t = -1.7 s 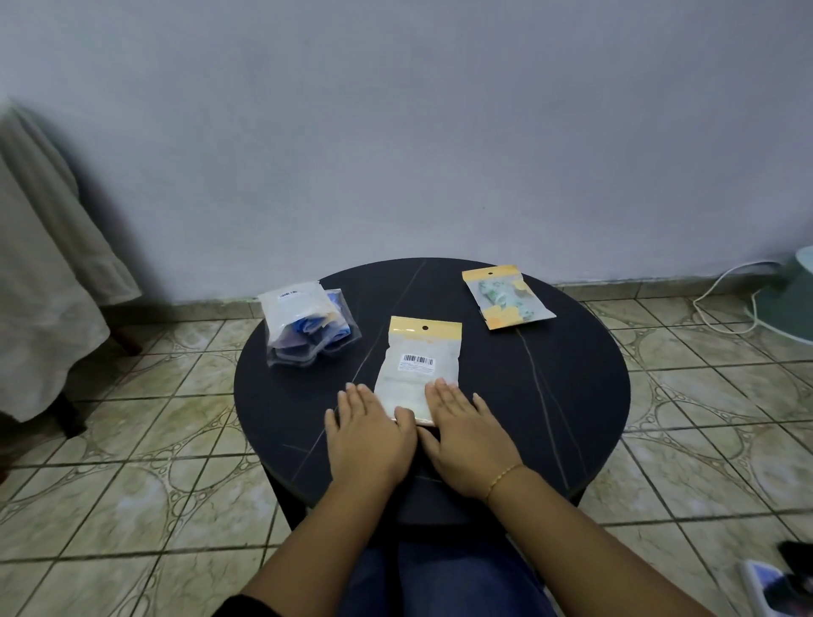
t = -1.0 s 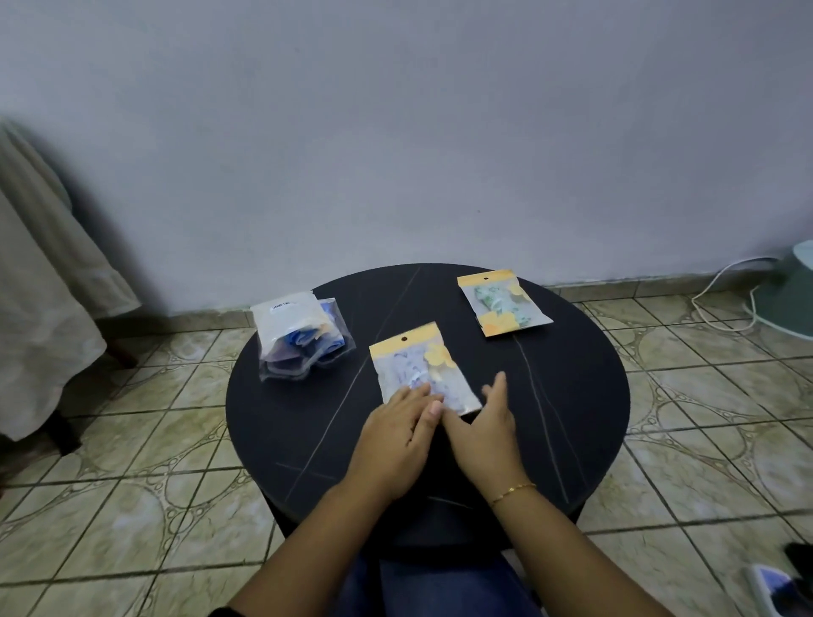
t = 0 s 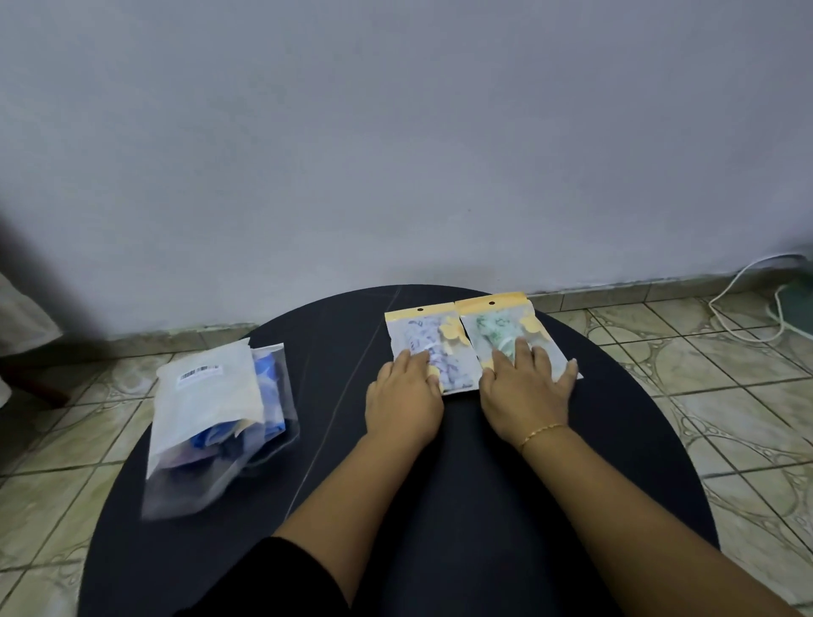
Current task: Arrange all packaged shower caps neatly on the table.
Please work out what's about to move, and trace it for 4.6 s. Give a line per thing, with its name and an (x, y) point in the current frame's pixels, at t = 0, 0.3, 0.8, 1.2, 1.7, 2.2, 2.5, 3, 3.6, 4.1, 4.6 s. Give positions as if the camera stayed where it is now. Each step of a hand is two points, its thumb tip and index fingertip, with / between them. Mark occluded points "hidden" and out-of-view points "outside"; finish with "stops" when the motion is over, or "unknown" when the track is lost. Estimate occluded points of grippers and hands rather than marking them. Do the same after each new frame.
blue shower cap in yellow-topped packet: (207, 410) (207, 410) (207, 410) (207, 410) (205, 405) (335, 435) (410, 510) (397, 512) (396, 514) (396, 512) (396, 520)
left hand: (431, 368)/(423, 343) (434, 351)/(425, 327) (345, 432)/(356, 410) (75, 447)/(121, 457) (171, 446)/(167, 425) (289, 505)/(292, 478) (326, 606)/(354, 556) outside/(386, 568) (351, 616)/(366, 562) outside/(369, 595) outside/(364, 583)
right hand: (491, 364)/(494, 344) (488, 351)/(490, 328) (367, 417)/(366, 381) (268, 408)/(266, 407) (260, 384)/(250, 403) (413, 471)/(389, 450) (535, 600)/(499, 553) (421, 590)/(403, 484) (429, 594)/(418, 524) (468, 600)/(447, 566) (472, 601)/(460, 565)

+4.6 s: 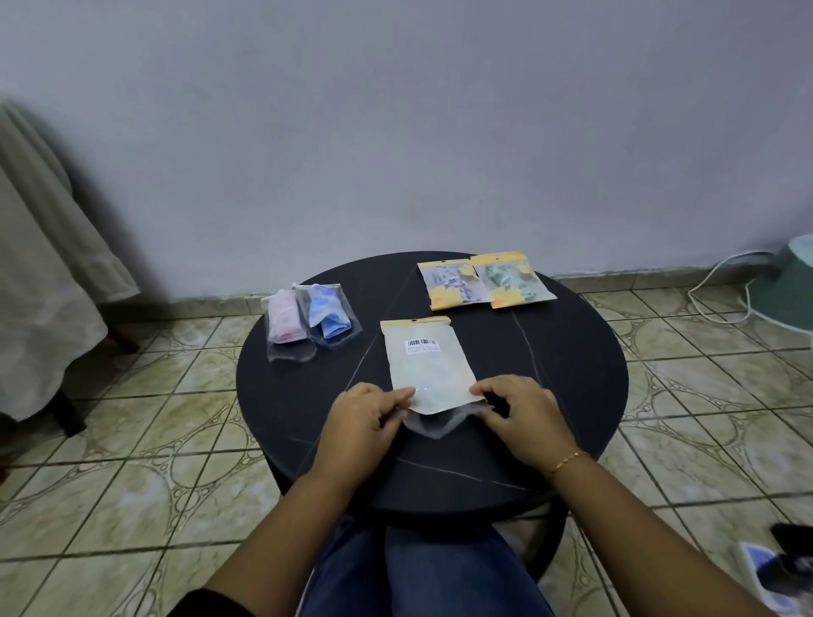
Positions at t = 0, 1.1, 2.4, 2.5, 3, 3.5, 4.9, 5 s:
blue shower cap in yellow-topped packet: (428, 366) (432, 362) (436, 362) (437, 361) (432, 364) (428, 363) (399, 285) (400, 283)
left hand: (404, 410)/(413, 384) (404, 385)/(400, 405) (437, 401)/(438, 362) (443, 408)/(442, 360) (438, 406)/(429, 368) (409, 382)/(411, 388) (425, 309)/(416, 291) (425, 305)/(416, 286)
right hand: (474, 401)/(468, 386) (481, 379)/(481, 397) (461, 393)/(458, 363) (450, 399)/(447, 354) (449, 404)/(448, 369) (427, 418)/(443, 360) (454, 305)/(461, 286) (454, 304)/(461, 283)

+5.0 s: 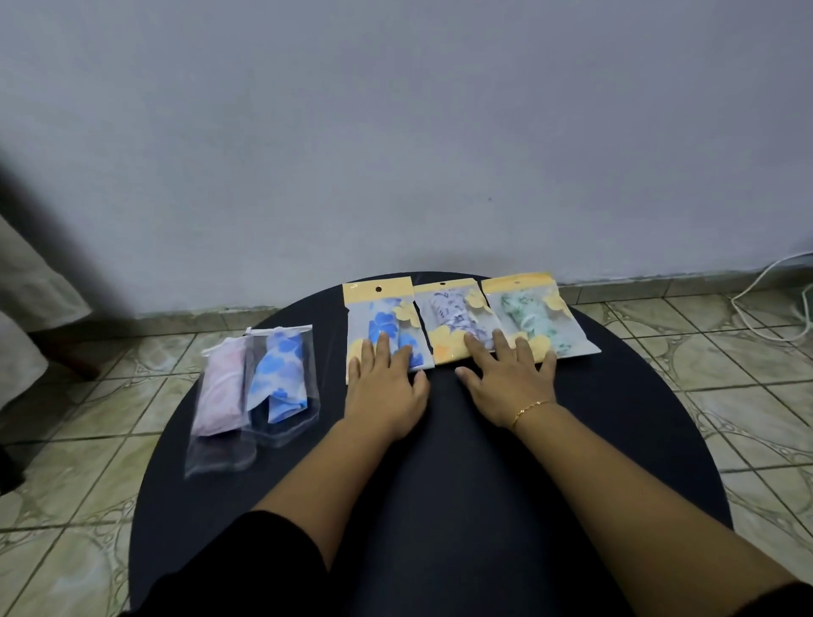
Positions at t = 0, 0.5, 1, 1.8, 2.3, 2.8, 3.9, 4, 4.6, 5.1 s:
blue shower cap in clear pouch: (280, 379) (280, 379) (280, 379) (371, 499) (401, 534) (402, 545) (393, 553) (392, 556) (392, 556) (394, 543)
left hand: (419, 366)/(406, 334) (400, 431)/(379, 378) (254, 481)/(231, 421) (345, 613)/(353, 583) outside outside outside outside outside outside
right hand: (459, 363)/(468, 329) (403, 405)/(406, 344) (320, 469)/(276, 419) outside/(365, 602) outside outside/(441, 587) outside outside outside outside

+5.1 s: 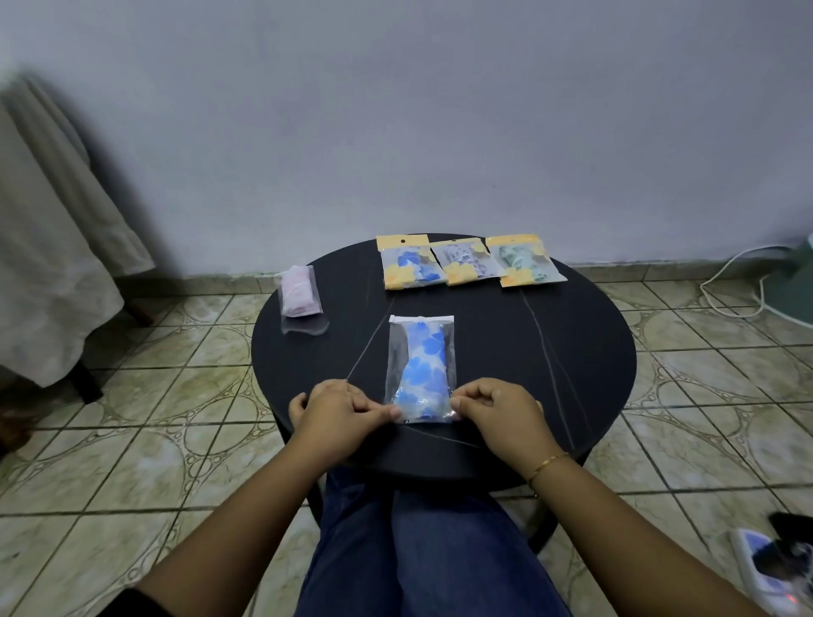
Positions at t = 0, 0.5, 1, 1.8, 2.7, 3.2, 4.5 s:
blue shower cap in clear pouch: (422, 369) (422, 367) (414, 361) (417, 366) (347, 315) (349, 266) (356, 268)
pink shower cap in clear pouch: (300, 296) (300, 296) (300, 296) (300, 296) (300, 296) (302, 293) (418, 360)
left hand: (399, 404)/(394, 418) (393, 401)/(376, 415) (414, 438)/(422, 384) (387, 420)/(384, 381) (330, 346)/(334, 333) (312, 311)/(310, 292) (392, 401)/(418, 382)
right hand: (450, 397)/(450, 407) (451, 390)/(456, 389) (445, 423)/(434, 387) (411, 434)/(422, 394) (363, 354)/(367, 324) (347, 306)/(354, 279) (454, 409)/(431, 391)

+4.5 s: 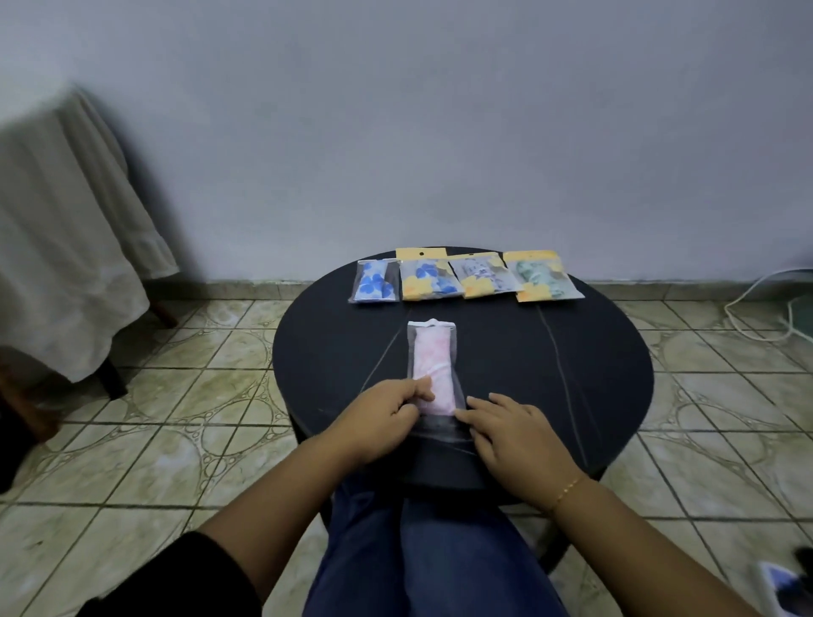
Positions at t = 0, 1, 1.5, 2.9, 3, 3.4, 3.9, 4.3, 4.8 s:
pink shower cap in clear pouch: (434, 371) (448, 365) (443, 362) (445, 362) (445, 361) (454, 360) (444, 360) (440, 366) (315, 341)
left hand: (407, 410)/(434, 393) (441, 406)/(447, 373) (443, 397)/(443, 365) (437, 403)/(445, 390) (437, 403)/(444, 401) (430, 393)/(415, 379) (435, 408)/(444, 373) (444, 423)/(450, 399) (352, 363)/(341, 354)
right hand: (469, 421)/(446, 403) (479, 392)/(483, 410) (476, 379)/(489, 406) (476, 391)/(493, 388) (480, 391)/(484, 394) (484, 391)/(478, 392) (472, 406)/(448, 383) (485, 409)/(455, 364) (380, 363)/(372, 343)

